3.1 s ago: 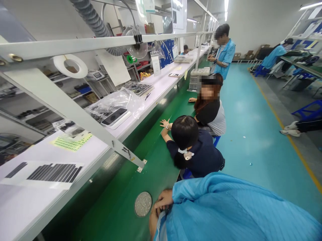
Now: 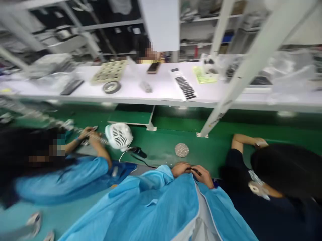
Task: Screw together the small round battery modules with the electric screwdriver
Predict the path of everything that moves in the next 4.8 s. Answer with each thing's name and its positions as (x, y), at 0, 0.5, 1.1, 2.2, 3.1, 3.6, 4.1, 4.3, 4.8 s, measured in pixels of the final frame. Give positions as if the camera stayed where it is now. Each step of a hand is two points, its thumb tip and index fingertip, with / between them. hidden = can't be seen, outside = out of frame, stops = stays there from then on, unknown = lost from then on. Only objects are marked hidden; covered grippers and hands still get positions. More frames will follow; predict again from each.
black tweezers: (193, 171) (188, 156) (204, 158) (249, 187) (257, 200) (241, 183) (233, 170) (230, 163) (230, 168)
left hand: (193, 173)/(191, 172) (186, 163)/(186, 168) (202, 168)/(198, 177) (235, 197)/(225, 198) (245, 207)/(235, 202) (234, 192)/(225, 186) (224, 177)/(216, 174) (213, 167)/(208, 164) (213, 161)/(212, 158)
right hand: (192, 171)/(190, 169) (187, 158)/(187, 154) (202, 160)/(197, 154) (249, 185)/(235, 176) (265, 203)/(250, 189) (248, 186)/(235, 177) (232, 172)/(229, 165) (226, 164)/(221, 161) (222, 161)/(214, 157)

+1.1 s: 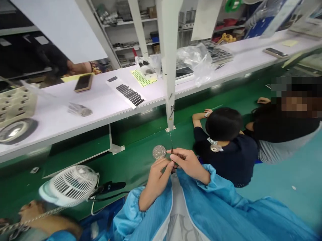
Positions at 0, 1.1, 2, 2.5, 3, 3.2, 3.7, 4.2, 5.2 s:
black tweezers: (172, 153) (208, 155) (216, 161) (204, 155) (197, 148) (193, 144) (194, 148) (191, 149) (194, 153)
left hand: (173, 163)/(175, 172) (204, 170)/(200, 174) (212, 171)/(207, 171) (203, 165)/(198, 164) (193, 158)/(189, 158) (183, 155)/(181, 154) (180, 151)/(179, 149) (175, 152)/(177, 149) (181, 155)/(180, 152)
right hand: (170, 156)/(166, 154) (206, 155)/(198, 153) (218, 161)/(209, 157) (206, 156)/(198, 154) (195, 151)/(192, 147) (189, 147)/(186, 147) (185, 148)/(180, 147) (182, 148)/(178, 148) (189, 151)/(184, 152)

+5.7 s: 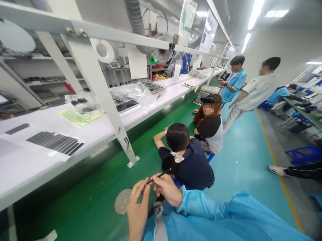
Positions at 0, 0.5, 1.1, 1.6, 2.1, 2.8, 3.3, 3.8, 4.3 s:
left hand: (149, 187)/(148, 181) (146, 186)/(145, 184) (145, 186)/(144, 186) (148, 185)/(146, 184) (147, 185)/(144, 185) (147, 186)/(144, 185) (149, 186)/(146, 187) stops
right hand: (153, 177)/(150, 180) (152, 175)/(149, 180) (151, 174)/(148, 181) (151, 175)/(149, 181) (149, 180)/(148, 182) (148, 182)/(146, 184) (150, 182)/(148, 185) (151, 182)/(151, 185) (150, 185)/(150, 186)

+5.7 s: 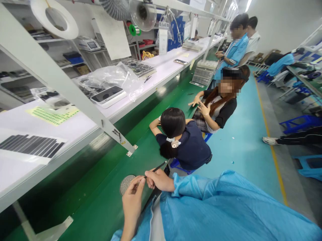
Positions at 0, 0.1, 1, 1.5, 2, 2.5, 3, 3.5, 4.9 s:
black tweezers: (155, 169) (155, 169) (158, 164) (152, 166) (137, 171) (135, 170) (146, 166) (158, 163) (185, 162)
right hand: (144, 172)/(151, 184) (143, 172)/(151, 184) (146, 165)/(152, 178) (141, 167)/(145, 181) (127, 180)/(130, 178) (129, 180)/(128, 175) (139, 175)/(137, 170) (151, 165)/(149, 168) (178, 156)/(177, 160)

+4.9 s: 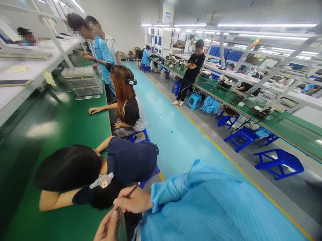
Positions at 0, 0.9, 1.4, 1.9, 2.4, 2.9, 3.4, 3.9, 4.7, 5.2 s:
black tweezers: (128, 195) (105, 240) outside outside outside (86, 206) outside outside outside outside
right hand: (114, 203)/(117, 208) outside outside outside outside (77, 201)/(82, 205) outside outside outside outside

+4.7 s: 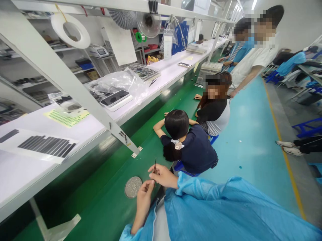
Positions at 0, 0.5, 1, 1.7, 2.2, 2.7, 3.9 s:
black tweezers: (154, 169) (154, 173) (153, 176) (155, 173) (150, 171) (149, 170) (159, 185)
left hand: (154, 181)/(156, 184) (159, 181)/(159, 182) (158, 183)/(157, 181) (159, 185)/(158, 184) (157, 183)/(156, 183) (157, 182)/(156, 181) (165, 194)/(164, 196)
right hand: (150, 176)/(149, 172) (152, 177)/(148, 176) (151, 180)/(147, 178) (153, 179)/(149, 176) (152, 181)/(151, 175) (151, 181)/(150, 174) (153, 167)/(154, 182)

